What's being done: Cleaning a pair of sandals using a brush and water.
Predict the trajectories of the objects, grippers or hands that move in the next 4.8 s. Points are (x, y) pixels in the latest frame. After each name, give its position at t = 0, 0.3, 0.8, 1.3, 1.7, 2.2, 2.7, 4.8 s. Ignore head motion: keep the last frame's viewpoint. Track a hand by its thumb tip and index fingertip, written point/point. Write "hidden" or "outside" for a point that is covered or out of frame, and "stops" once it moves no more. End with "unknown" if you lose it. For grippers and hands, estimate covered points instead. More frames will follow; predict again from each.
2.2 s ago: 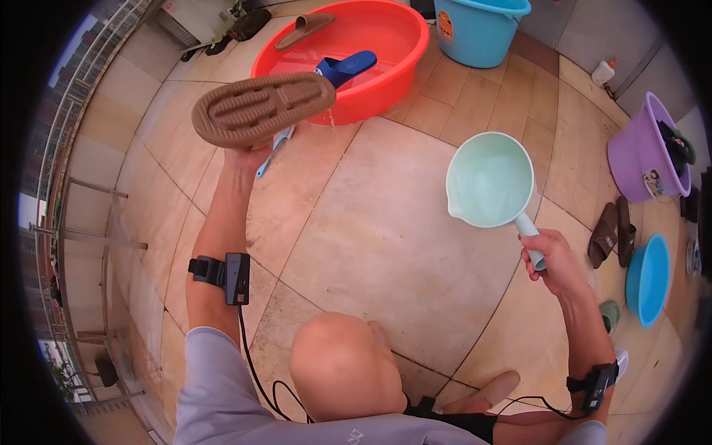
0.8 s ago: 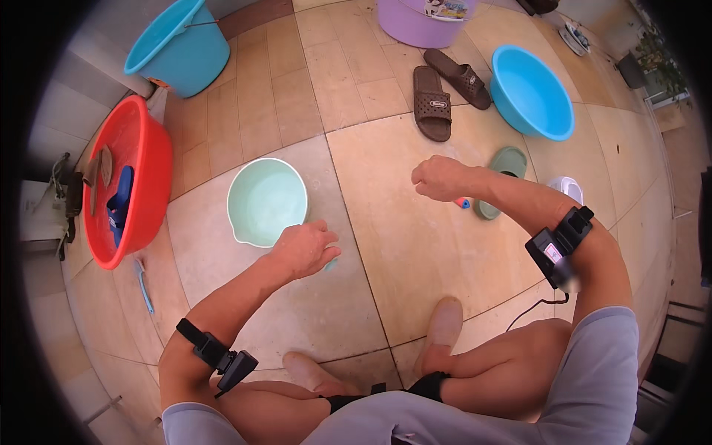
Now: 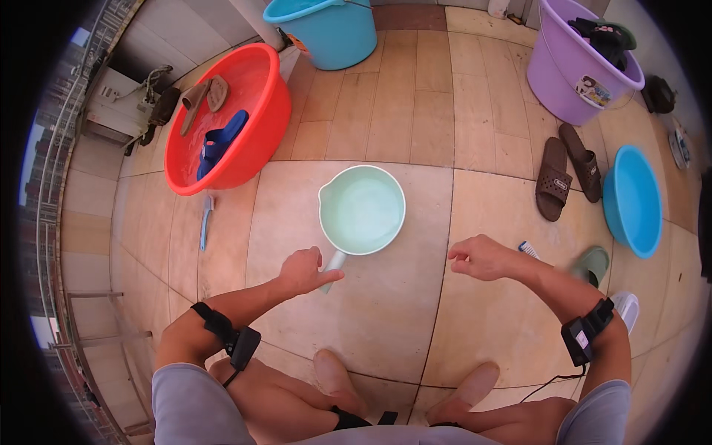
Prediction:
mint green water ladle: (362, 210) (374, 209) (382, 108) outside outside outside outside (361, 251)
blue and pink scrub brush: (531, 253) (531, 253) (531, 253) (531, 253) (531, 253) (531, 253) (531, 253) (531, 300)
left hand: (334, 270)/(324, 266) (348, 286)/(358, 277) (267, 211)/(274, 205) (240, 194)/(249, 195) (245, 193)/(254, 196) (266, 196)/(274, 196) (308, 180)/(318, 178) (544, 182)/(558, 160)
right hand: (456, 259)/(454, 251) (363, 265)/(369, 267) (431, 166)/(436, 173) outside outside outside outside (523, 318)/(521, 316)

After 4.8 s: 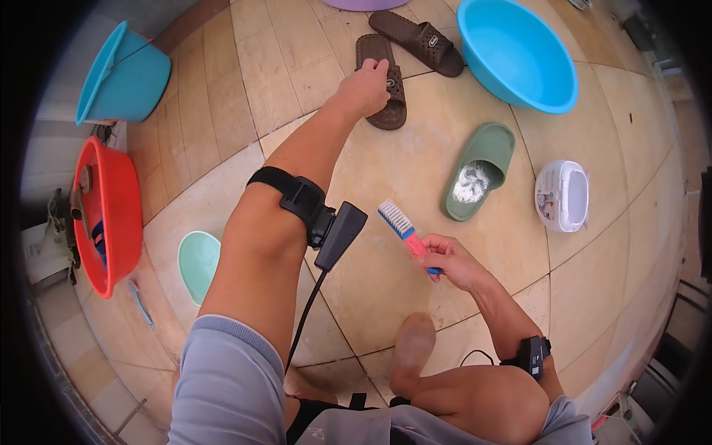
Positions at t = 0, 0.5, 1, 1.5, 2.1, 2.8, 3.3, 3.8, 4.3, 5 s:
dark brown slide sandal: (382, 82) (346, 213) (302, 219) (309, 213) (308, 212) (331, 182) (331, 216) (345, 207) (342, 234) (347, 237)
blue and pink scrub brush: (409, 237) (406, 199) (401, 196) (380, 202) (327, 206) (429, 256) (476, 220) (487, 211) (372, 234) (361, 216)
left hand: (381, 89)/(389, 56) (318, 224)/(327, 212) (327, 217)/(318, 220) (217, 246)/(216, 249) (323, 221)/(324, 212) (325, 205)/(322, 210) (334, 249)/(333, 241) (346, 245)/(342, 241) (353, 245)/(348, 230) (354, 249)/(352, 233)
right hand: (418, 256)/(417, 255) (420, 209)/(409, 204) (426, 184)/(408, 191) (408, 189)/(393, 196) (350, 196)/(344, 194) (442, 256)/(436, 251) (482, 221)/(483, 214) (492, 211)/(498, 204) (386, 224)/(388, 217) (362, 224)/(369, 215)

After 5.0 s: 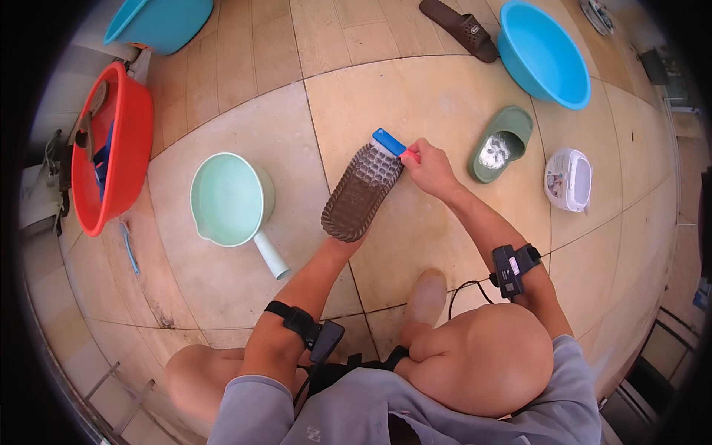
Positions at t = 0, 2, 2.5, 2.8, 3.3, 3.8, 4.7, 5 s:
blue and pink scrub brush: (402, 151) (415, 163) (417, 165) (378, 168) (372, 182) (384, 159) (371, 173) (402, 145)
right hand: (389, 169)/(396, 163) (417, 174)/(420, 178) (409, 176)/(415, 181) (379, 174)/(389, 177) (385, 172)/(396, 176) (397, 159)/(408, 164) (384, 163)/(397, 168) (397, 156)/(408, 162)

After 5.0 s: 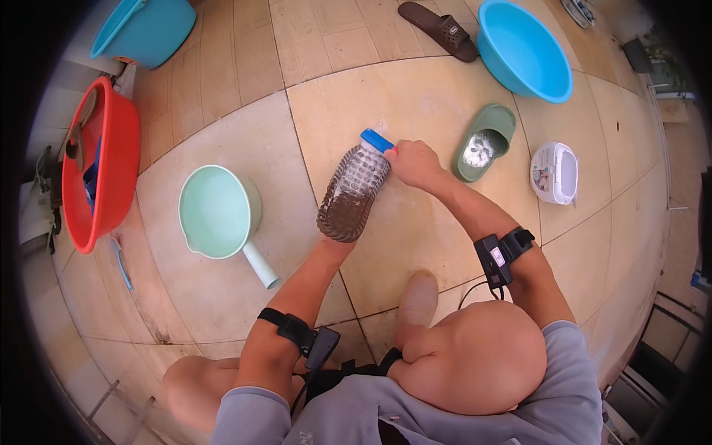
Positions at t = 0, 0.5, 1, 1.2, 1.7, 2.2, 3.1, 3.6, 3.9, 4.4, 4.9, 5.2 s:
dark brown slide sandal: (354, 190) (337, 187) (350, 189) (351, 189) (355, 186) (351, 182) (342, 173) (347, 179) (344, 179) (351, 181) (350, 181) (338, 179)
blue and pink scrub brush: (388, 149) (381, 142) (400, 154) (402, 182) (398, 167) (393, 150) (357, 131) (342, 157) (349, 126) (352, 135) (362, 173) (361, 134)
left hand: (364, 197)/(362, 174) (354, 202)/(351, 182) (359, 201)/(362, 183) (359, 186)/(359, 176) (367, 198)/(369, 185) (367, 193)/(366, 179) (317, 182)/(320, 181) (320, 182)/(326, 183) (322, 181)/(328, 183) (325, 177)/(329, 179) (324, 176)/(331, 176) (316, 181)/(324, 180)
right hand: (383, 160)/(395, 166) (398, 165)/(408, 174) (407, 184)/(409, 191) (401, 191)/(405, 200) (392, 176)/(400, 180) (392, 155)/(403, 158) (361, 140)/(372, 139) (346, 148)/(358, 146) (348, 136)/(362, 139) (356, 124)/(370, 126) (360, 164)/(377, 163) (358, 149)/(370, 150)

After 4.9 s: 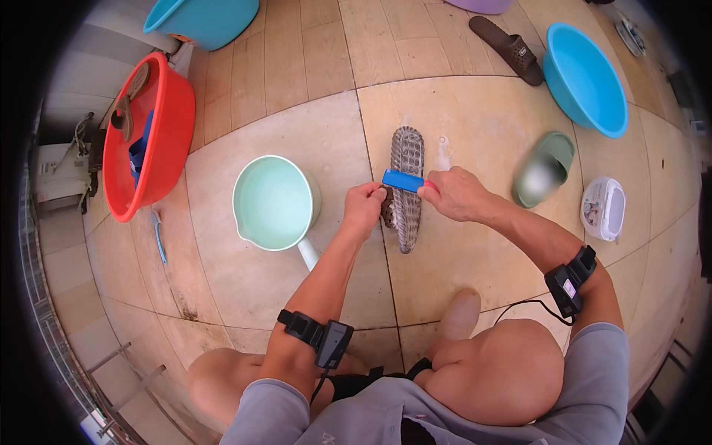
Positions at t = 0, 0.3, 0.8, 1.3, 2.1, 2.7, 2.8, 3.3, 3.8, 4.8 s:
dark brown slide sandal: (406, 191) (394, 187) (393, 191) (385, 184) (394, 189) (395, 191) (395, 189) (400, 192) (398, 194) (393, 189)
blue and pink scrub brush: (421, 186) (423, 146) (419, 142) (421, 186) (419, 155) (407, 141) (403, 156) (404, 133) (422, 189) (412, 144)
right hand: (420, 176)/(435, 178) (418, 161)/(429, 163) (421, 146)/(430, 156) (440, 227)/(439, 237) (420, 168)/(430, 176) (414, 172)/(427, 174) (408, 159)/(421, 161) (406, 153)/(419, 157) (412, 175)/(426, 177) (416, 169)/(426, 177)

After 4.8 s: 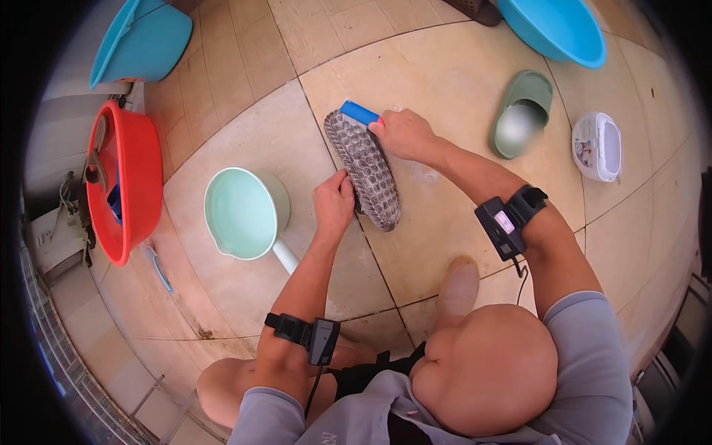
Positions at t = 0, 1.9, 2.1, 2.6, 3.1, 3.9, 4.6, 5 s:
dark brown slide sandal: (364, 170) (372, 165) (357, 160) (360, 168) (360, 163) (361, 170) (335, 145) (352, 184)
blue and pink scrub brush: (374, 120) (384, 133) (385, 154) (334, 121) (407, 182) (421, 222) (438, 143) (414, 168)
left hand: (346, 179)/(350, 178) (345, 161)/(347, 158) (342, 163)/(343, 159) (343, 167)/(342, 161) (343, 168)/(342, 162) (343, 173)/(345, 175) (347, 153)/(351, 151) (377, 186)/(369, 179)
right hand: (382, 145)/(396, 151) (383, 138)/(400, 140) (377, 150)/(394, 150) (346, 113)/(352, 110) (409, 180)/(416, 191) (416, 224)/(423, 227) (442, 145)/(447, 157) (414, 161)/(424, 168)

